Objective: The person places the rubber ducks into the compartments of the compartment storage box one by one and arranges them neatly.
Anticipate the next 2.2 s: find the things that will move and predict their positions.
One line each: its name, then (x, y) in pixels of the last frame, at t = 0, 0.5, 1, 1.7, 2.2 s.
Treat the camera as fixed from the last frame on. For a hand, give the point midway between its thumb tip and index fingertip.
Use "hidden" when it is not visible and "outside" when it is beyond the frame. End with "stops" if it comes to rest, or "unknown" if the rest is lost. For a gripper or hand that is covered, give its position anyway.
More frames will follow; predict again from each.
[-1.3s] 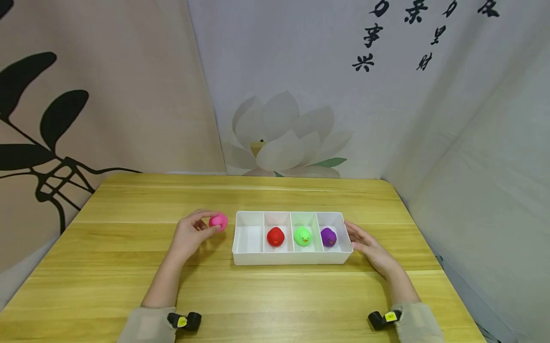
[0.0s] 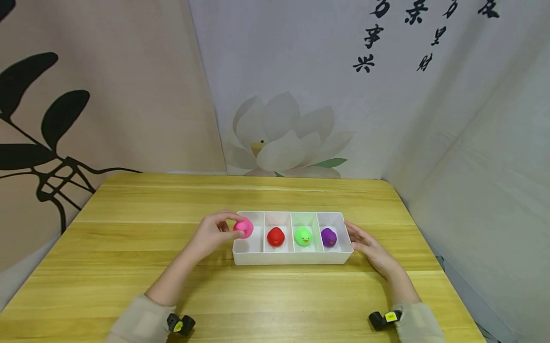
pink rubber duck: (244, 228) (249, 233) (250, 237) stops
left hand: (240, 228) (244, 233) (248, 235) stops

